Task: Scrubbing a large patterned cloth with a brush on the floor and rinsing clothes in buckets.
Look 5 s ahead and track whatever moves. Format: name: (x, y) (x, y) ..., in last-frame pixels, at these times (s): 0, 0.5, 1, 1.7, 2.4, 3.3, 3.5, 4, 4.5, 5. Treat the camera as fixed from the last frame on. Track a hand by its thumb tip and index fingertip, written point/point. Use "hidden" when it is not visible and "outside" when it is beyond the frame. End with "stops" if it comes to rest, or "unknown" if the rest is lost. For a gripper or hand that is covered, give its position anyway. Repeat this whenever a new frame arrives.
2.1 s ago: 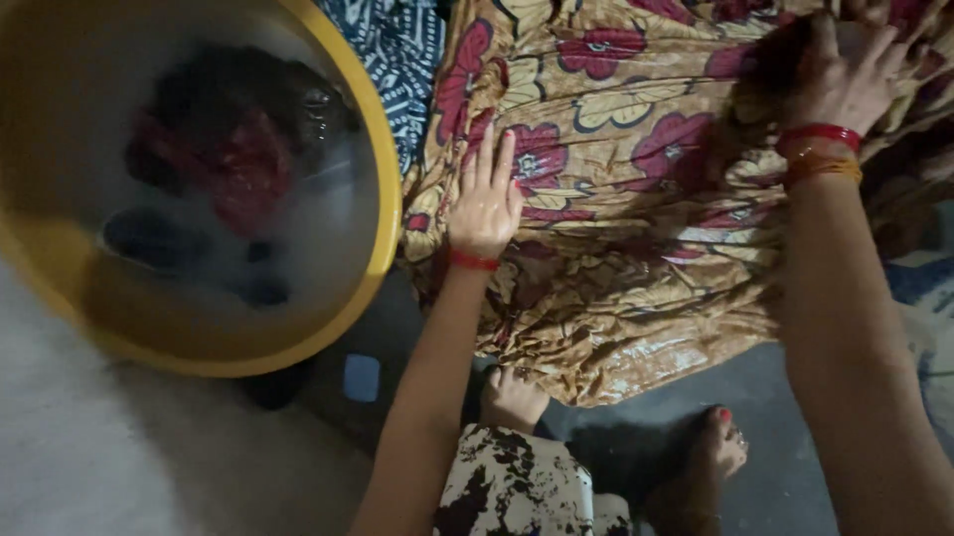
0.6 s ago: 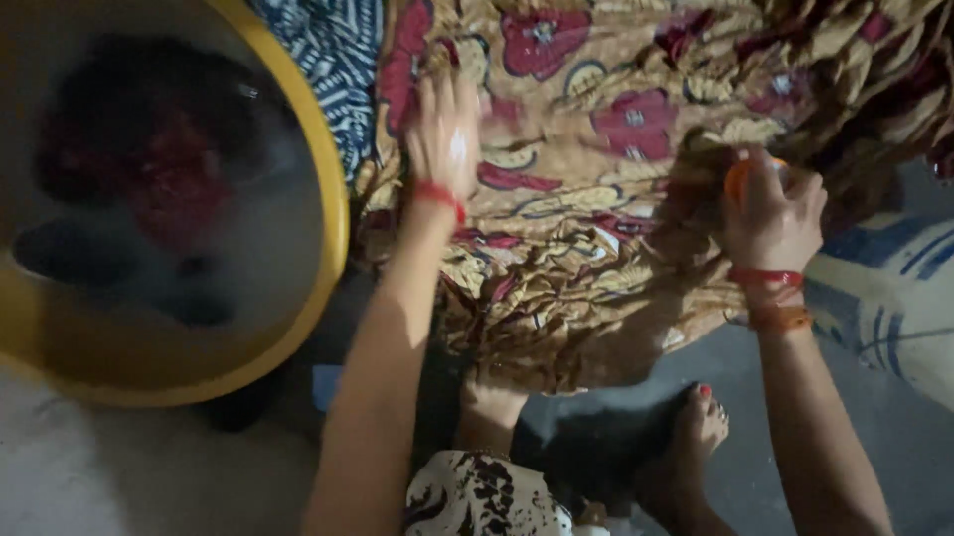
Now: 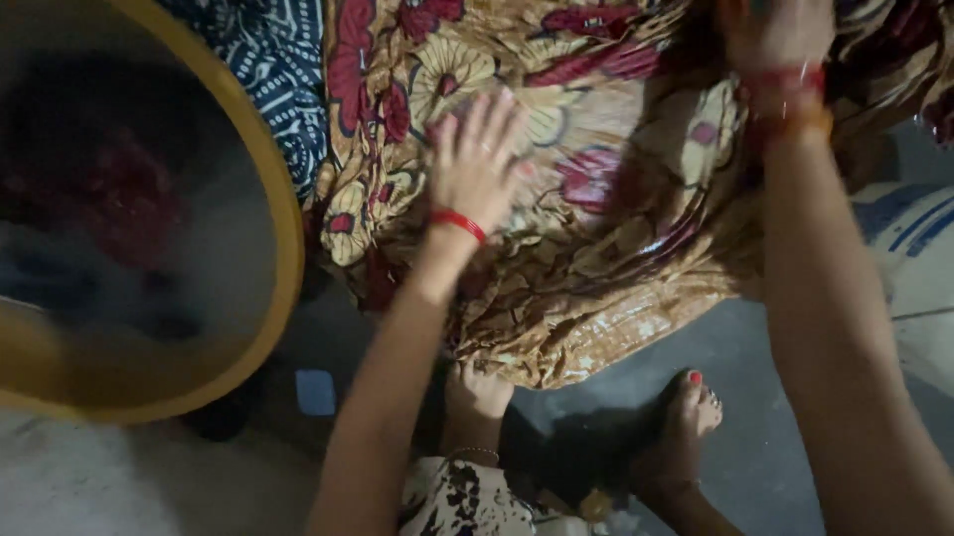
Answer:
tan floral patterned cloth: (596, 149) (575, 153) (620, 145) (618, 140) (631, 126) (574, 148) (588, 145) (583, 139) (603, 135) (604, 158)
orange and white scrub brush: (750, 12) (756, 7) (839, 21) (733, 72) (562, 127) (616, 78) (785, 46) (711, 101) (570, 177) (740, 171)
left hand: (533, 160)/(525, 105) (522, 177)/(487, 114) (486, 180)/(473, 128) (458, 189)/(450, 139) (455, 190)/(450, 140) (455, 186)/(444, 137) (454, 193)/(441, 143) (448, 193)/(436, 144) (454, 188)/(441, 138) (378, 128)/(386, 122)
right hand: (745, 21)/(759, 1) (729, 22)/outside (786, 44)/(806, 16) (717, 94)/(722, 62) (580, 136)/(574, 112) (629, 115)/(598, 70) (749, 69)/(755, 32) (680, 143)/(673, 94) (596, 204)/(562, 179) (719, 183)/(750, 140)

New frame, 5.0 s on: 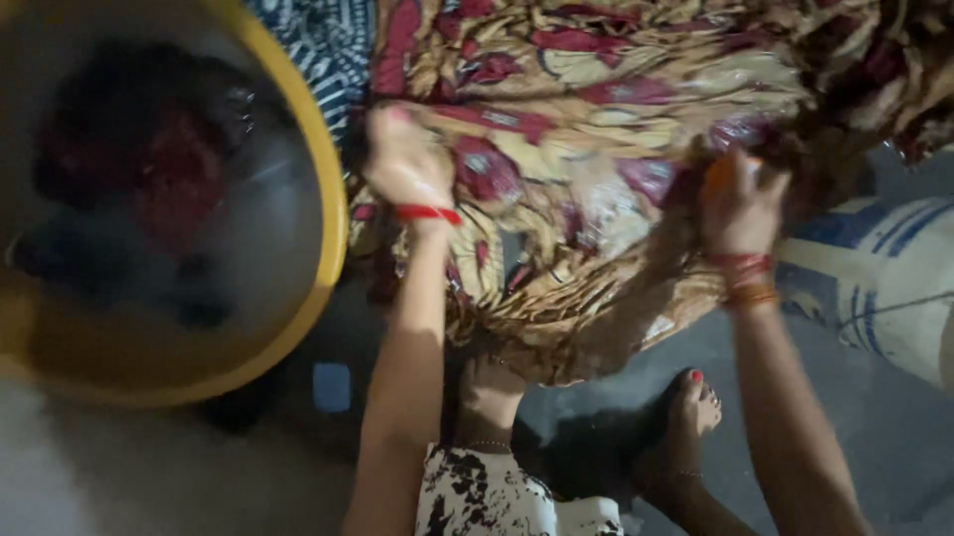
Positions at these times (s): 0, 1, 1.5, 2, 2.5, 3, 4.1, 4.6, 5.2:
tan floral patterned cloth: (611, 156) (639, 156) (620, 147) (614, 125) (627, 139) (647, 175) (603, 124) (603, 124) (580, 146)
orange and white scrub brush: (727, 179) (774, 117) (660, 114) (562, 148) (540, 190) (782, 193) (694, 179) (572, 155) (681, 202)
left hand: (405, 121)/(412, 116) (522, 194)/(523, 148) (503, 187)/(515, 141) (491, 187)/(504, 139) (493, 190)/(506, 142) (584, 206)/(587, 181) (197, 102)/(218, 86) (243, 158)/(262, 155) (605, 211)/(598, 171)
right hand: (709, 190)/(737, 151) (747, 137)/(743, 111) (663, 152)/(649, 123) (585, 172)/(574, 138) (559, 190)/(541, 170) (772, 188)/(801, 157) (664, 194)/(699, 147) (557, 177)/(570, 127) (657, 217)/(695, 186)

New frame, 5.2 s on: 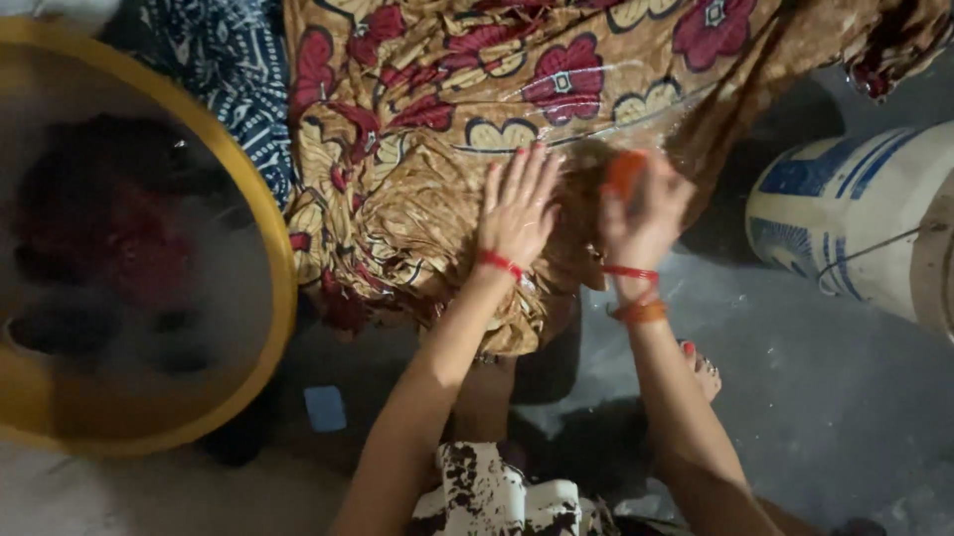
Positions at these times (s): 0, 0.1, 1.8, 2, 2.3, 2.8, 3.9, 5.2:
tan floral patterned cloth: (522, 134) (531, 131) (547, 85) (538, 91) (535, 74) (540, 96) (562, 106) (582, 123)
orange and white scrub brush: (629, 179) (563, 185) (489, 179) (671, 44) (567, 114) (750, 15) (681, 22) (731, 72)
left hand: (556, 198)/(543, 157) (532, 208)/(524, 166) (481, 215)/(466, 169) (476, 211)/(459, 165) (472, 211)/(457, 165) (475, 219)/(462, 173) (488, 226)/(474, 179) (510, 247)/(495, 240)
right hand: (609, 197)/(640, 160) (577, 199)/(571, 165) (507, 186)/(485, 168) (678, 72)/(669, 61) (588, 138)/(583, 105) (715, 50)/(712, 6) (669, 64)/(646, 24) (719, 103)/(692, 74)

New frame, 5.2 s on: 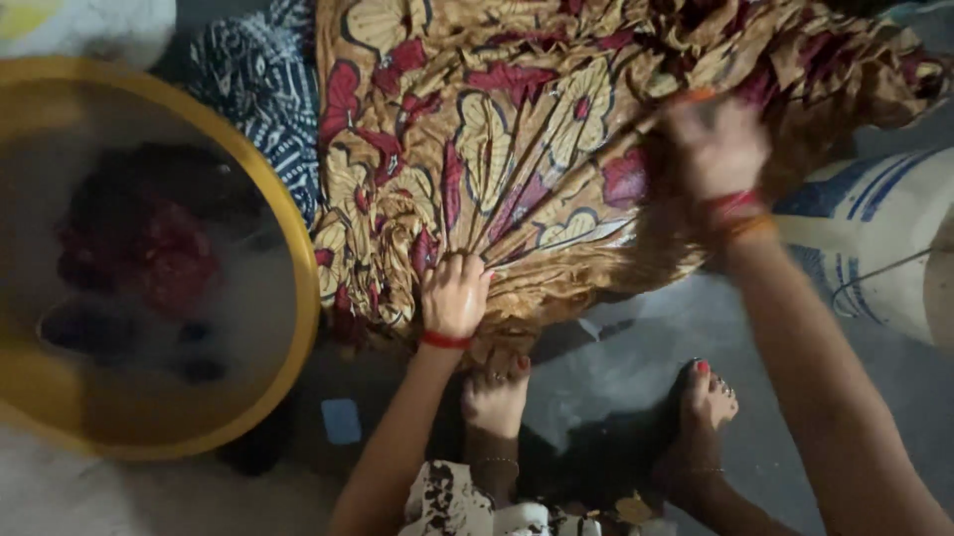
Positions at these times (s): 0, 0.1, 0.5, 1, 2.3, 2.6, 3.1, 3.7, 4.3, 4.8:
tan floral patterned cloth: (559, 156) (544, 163) (536, 150) (541, 161) (532, 181) (547, 194) (613, 207) (586, 214) (520, 208) (557, 216)
orange and white scrub brush: (695, 110) (693, 107) (591, 107) (583, 108) (647, 88) (709, 213) (729, 371) stops
left hand: (492, 273)/(477, 266) (486, 270)/(470, 265) (486, 289)/(471, 279) (500, 209)/(499, 195) (569, 296)/(577, 268) (524, 210)/(509, 153) (552, 140)/(541, 145) (662, 166)/(674, 117) (609, 84)/(606, 66) unknown
right hand: (687, 138)/(660, 111) (673, 139)/(660, 102) (613, 127)/(587, 113) (600, 116)/(610, 109) (657, 122)/(648, 90) (681, 222)/(691, 190) (791, 169)/(809, 140) (885, 228)/(905, 204) (780, 245)/(756, 205) (792, 311)/(796, 301)

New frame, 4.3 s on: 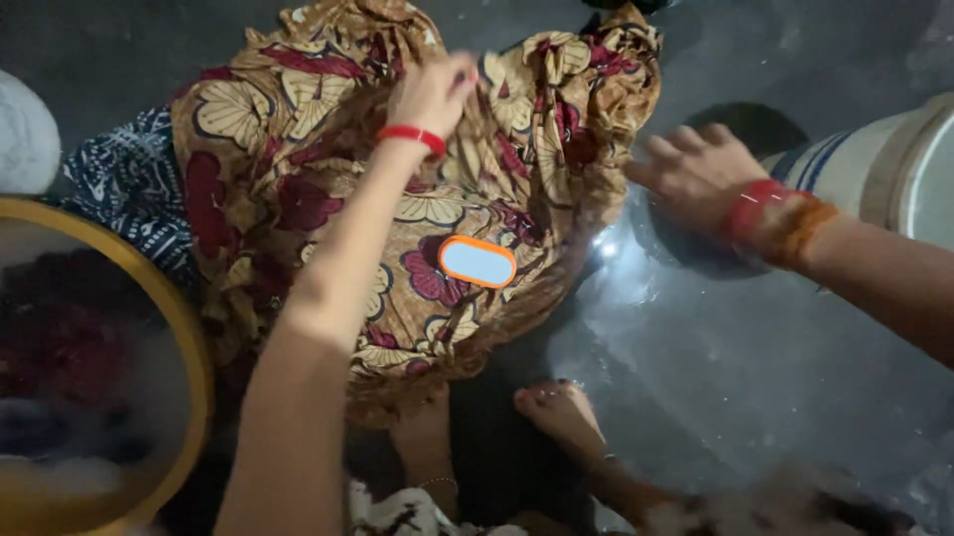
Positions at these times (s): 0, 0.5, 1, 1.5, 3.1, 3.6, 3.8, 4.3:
tan floral patterned cloth: (425, 201) (454, 202) (437, 218) (433, 225) (490, 180) (472, 178) (466, 167) (452, 178)
right hand: (662, 193)/(634, 162) (683, 253)/(689, 243) (579, 111)/(579, 70) (649, 235)/(643, 223) (729, 165)/(763, 131) unknown

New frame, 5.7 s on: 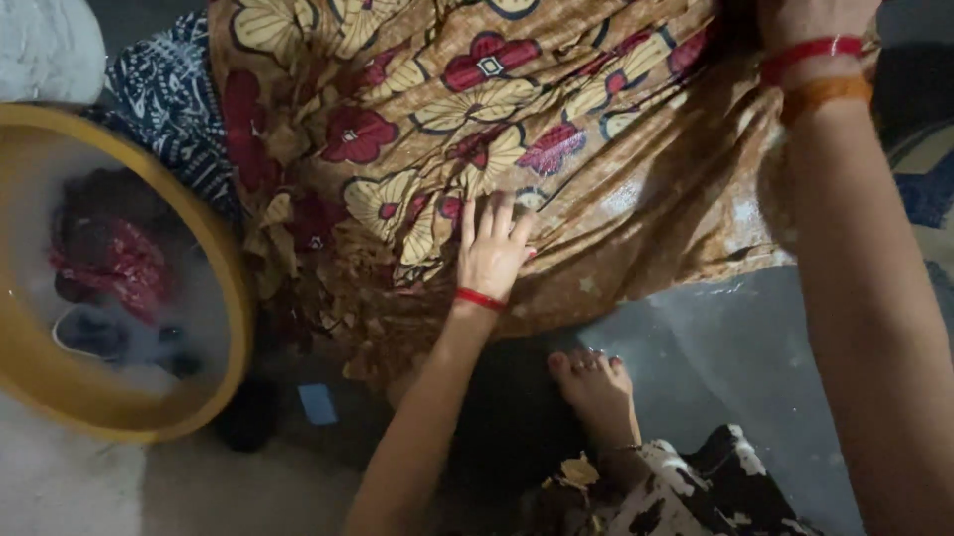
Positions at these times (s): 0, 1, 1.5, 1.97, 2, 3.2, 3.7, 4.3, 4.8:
tan floral patterned cloth: (514, 149) (502, 185) (493, 198) (471, 150) (478, 146) (515, 80) (503, 85) (497, 93) (504, 100)
orange and white scrub brush: hidden (938, 124) (794, 186) hidden hidden (637, 23) outside (665, 1) outside
left hand: (532, 251)/(528, 213) (516, 352)/(517, 349) (570, 449)/(565, 423) (488, 174)/(453, 126) (488, 174)/(452, 127) (485, 208)/(444, 165) (484, 210)/(444, 166) (477, 214)/(438, 171) (465, 212)/(436, 171)

